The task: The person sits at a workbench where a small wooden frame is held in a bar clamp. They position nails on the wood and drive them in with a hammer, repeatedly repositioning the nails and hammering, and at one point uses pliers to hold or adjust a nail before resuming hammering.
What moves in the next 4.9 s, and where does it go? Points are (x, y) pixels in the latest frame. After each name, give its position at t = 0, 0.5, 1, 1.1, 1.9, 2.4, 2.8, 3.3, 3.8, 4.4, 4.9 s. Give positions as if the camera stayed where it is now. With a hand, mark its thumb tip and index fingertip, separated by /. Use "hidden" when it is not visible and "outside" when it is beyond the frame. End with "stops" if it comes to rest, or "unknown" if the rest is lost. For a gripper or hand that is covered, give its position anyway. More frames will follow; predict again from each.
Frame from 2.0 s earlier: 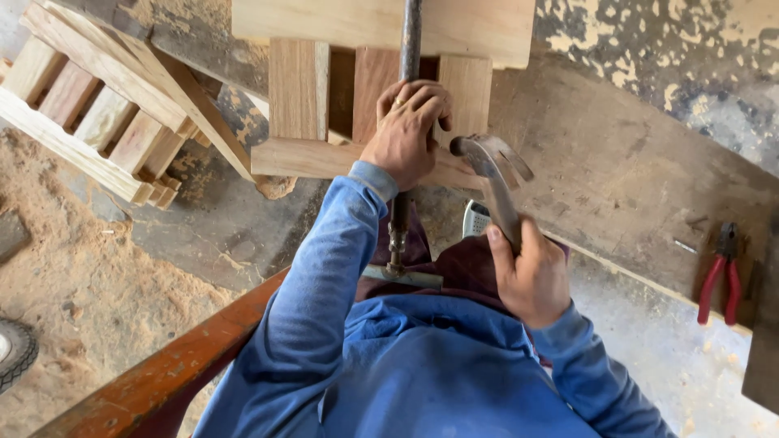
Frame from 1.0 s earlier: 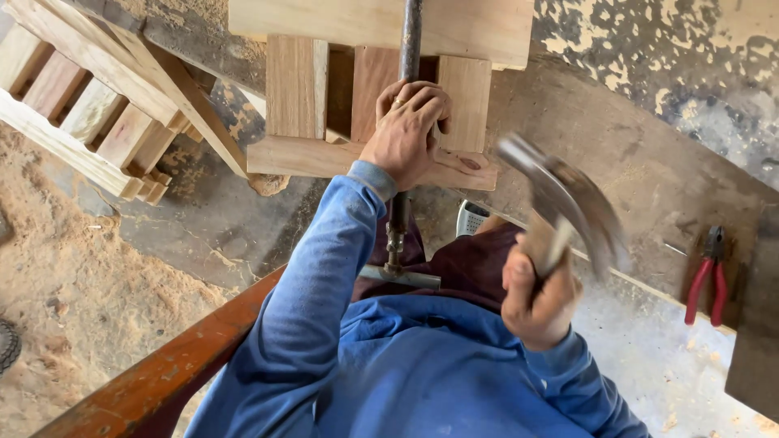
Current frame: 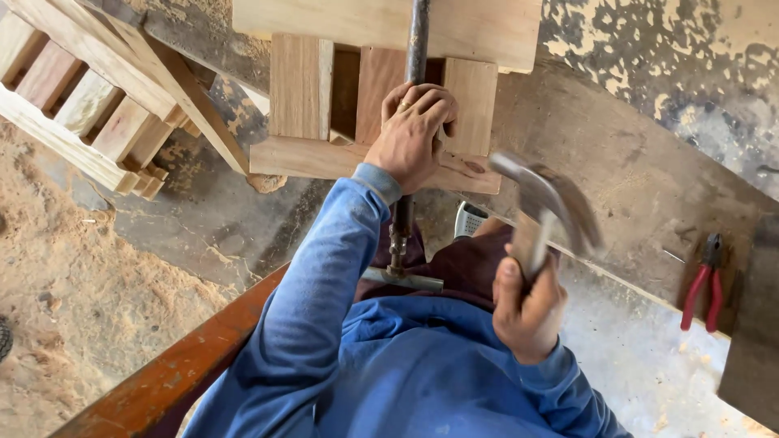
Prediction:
claw hammer: (537, 219) (530, 206) (492, 193) (500, 190) (481, 199) (536, 215) (546, 223) stops
pipe bar clamp with red jaw: (417, 49) (417, 49) (417, 49) (417, 49) (417, 49) (417, 49) (417, 49) (417, 49) (417, 49) outside (412, 3)
left hand: (435, 135)/(446, 125) (432, 133)/(448, 116) (436, 141)/(450, 120) (435, 138)/(450, 119) (434, 140)/(446, 120) (434, 135)/(447, 115) (425, 134)/(440, 125) (454, 120)/(452, 125) (447, 136)/(454, 123) (451, 146)/(455, 121) (474, 145)/(473, 138)
right hand: (506, 259)/(509, 251) (508, 249)/(534, 230) (486, 237)/(499, 228) (496, 237)/(508, 225) (478, 237)/(497, 224) (544, 248)/(571, 226) (670, 246)/(678, 238) (655, 248)/(662, 247) (654, 250)/(663, 254) (648, 255)/(657, 257) (478, 158)/(496, 150)

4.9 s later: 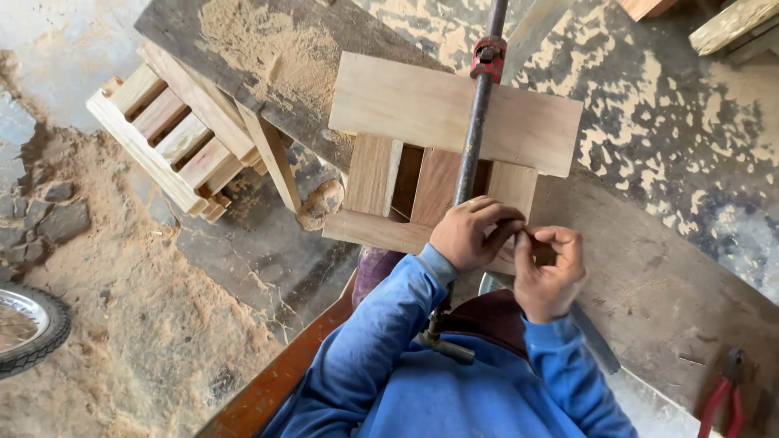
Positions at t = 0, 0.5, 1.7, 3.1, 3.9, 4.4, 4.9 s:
claw hammer: (584, 326) (584, 326) (494, 180) (487, 171) (474, 165) (475, 158) (499, 166)
small nail: (526, 230) (461, 202) (442, 151) (444, 147) (445, 145) (443, 141) hidden
left hand: (519, 227)/(518, 220) (470, 202)/(467, 194) (437, 147)/(438, 144) (440, 145)/(439, 138) stops
right hand: (519, 235)/(537, 231) (548, 289)/(588, 273) (485, 216)/(489, 204) (477, 203)/(481, 199) (466, 197)/(475, 184) (470, 187)/(484, 173) (488, 197)/(491, 204)

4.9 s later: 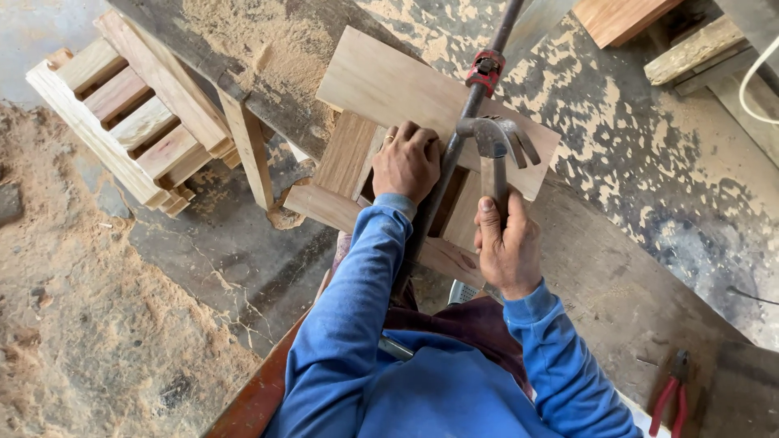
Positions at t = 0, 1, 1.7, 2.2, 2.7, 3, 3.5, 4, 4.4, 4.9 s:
claw hammer: (494, 168) (476, 156) (472, 157) (465, 156) (483, 146) (469, 151) (506, 168) (457, 170) (454, 167) (461, 175)
left hand: (436, 142)/(434, 142) (430, 141)/(431, 139) (431, 142)/(431, 140) (399, 137)/(404, 126) (398, 136)/(403, 127) (399, 138)/(403, 129) (402, 141)/(404, 130) (396, 141)/(400, 132) stops
right hand: (483, 198)/(483, 205) (467, 188)/(471, 183) (464, 188)/(477, 174) (464, 183)/(475, 187) (474, 180)/(484, 178) (463, 182)/(476, 181) (477, 198)/(488, 189) (453, 195)/(468, 200) (451, 194)/(468, 193) (455, 202)/(471, 204)

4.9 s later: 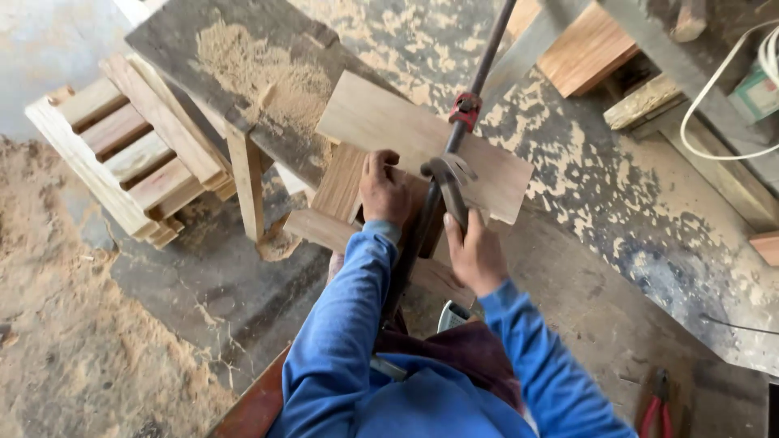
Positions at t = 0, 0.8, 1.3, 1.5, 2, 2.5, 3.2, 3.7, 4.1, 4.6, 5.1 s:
claw hammer: (452, 192) (547, 364) (657, 310) (673, 290) (628, 247) (607, 289) (562, 355) (467, 366) (448, 357) (460, 363) (473, 369)
slatted wooden frame: (410, 192) (446, 219) (504, 189) (521, 194) (516, 195) (482, 191) (460, 202) (446, 192) (446, 191) (422, 185) (435, 202)
pipe bar clamp with red jaw: (458, 134) (487, 172) (511, 143) (530, 146) (511, 129) (502, 131) (508, 148) (496, 134) (490, 136) (457, 123) (468, 146)
left hand: (390, 169)/(395, 157) (411, 231)/(351, 222) (498, 255)/(452, 245) (521, 258)/(504, 232) (500, 272)/(503, 260) (467, 130)/(443, 110) (445, 148)/(423, 123) (460, 189)/(445, 158) (404, 169)/(374, 144) (489, 78)/(477, 86) (499, 97)/(490, 102)
right hand: (448, 216)/(461, 220) (510, 368)/(532, 361) (608, 313)/(640, 317) (625, 289)/(661, 293) (599, 258)/(626, 257) (579, 293)/(610, 290) (524, 356)/(558, 363) (449, 380)/(468, 358) (438, 374)/(453, 348) unknown

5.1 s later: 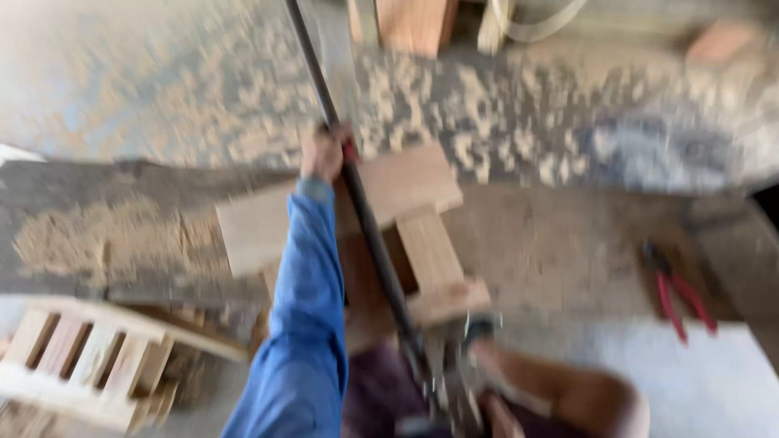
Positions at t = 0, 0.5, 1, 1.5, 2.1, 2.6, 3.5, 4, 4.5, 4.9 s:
claw hammer: (455, 408) (466, 414) (524, 341) (580, 314) (580, 314) (580, 314) (554, 320) (419, 354) (420, 344) (422, 344)
slatted wooden frame: (351, 249) (339, 262) stops
pipe bar clamp with red jaw: (352, 176) (339, 186) stops
small nail: hidden hidden hidden hidden (360, 351) (346, 342) (367, 330) (355, 331) stops
left hand: (348, 116)/(346, 124) (345, 213)/(338, 198) (369, 307)/(367, 300) (343, 312)/(342, 300) (376, 334)/(372, 320) (374, 332)/(372, 326) (382, 325)/(381, 315) stops

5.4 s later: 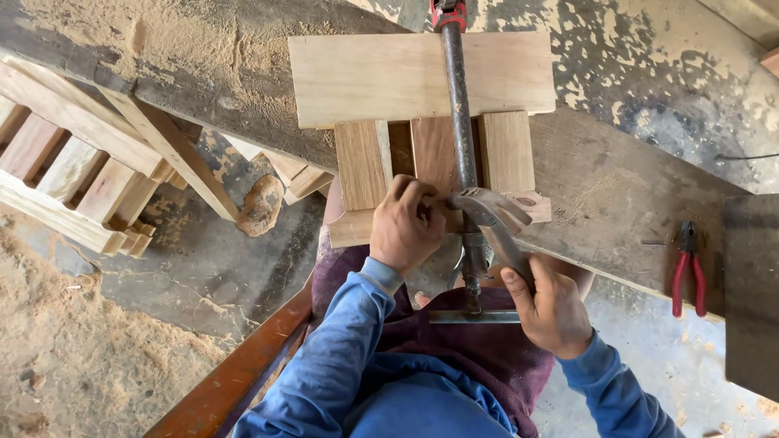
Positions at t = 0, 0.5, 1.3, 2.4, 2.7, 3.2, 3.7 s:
claw hammer: (499, 234) (505, 230) (493, 226) (535, 248) (542, 240) (487, 221) (485, 216)
slatted wooden frame: (428, 134) (428, 134) (428, 134) (428, 134) (428, 134) (428, 134) (427, 117)
left hand: (435, 211)/(436, 197) (422, 203)/(421, 193) (416, 203)/(419, 193) (412, 198)/(415, 193) (409, 197)/(413, 191) (411, 220)/(411, 213) (423, 203)/(428, 201)
right hand: (510, 273)/(522, 271) (514, 276)/(524, 269) (510, 268)/(519, 262) (523, 270)/(528, 237) (526, 275)/(528, 268) (495, 252)/(512, 248) (493, 244)/(507, 235)

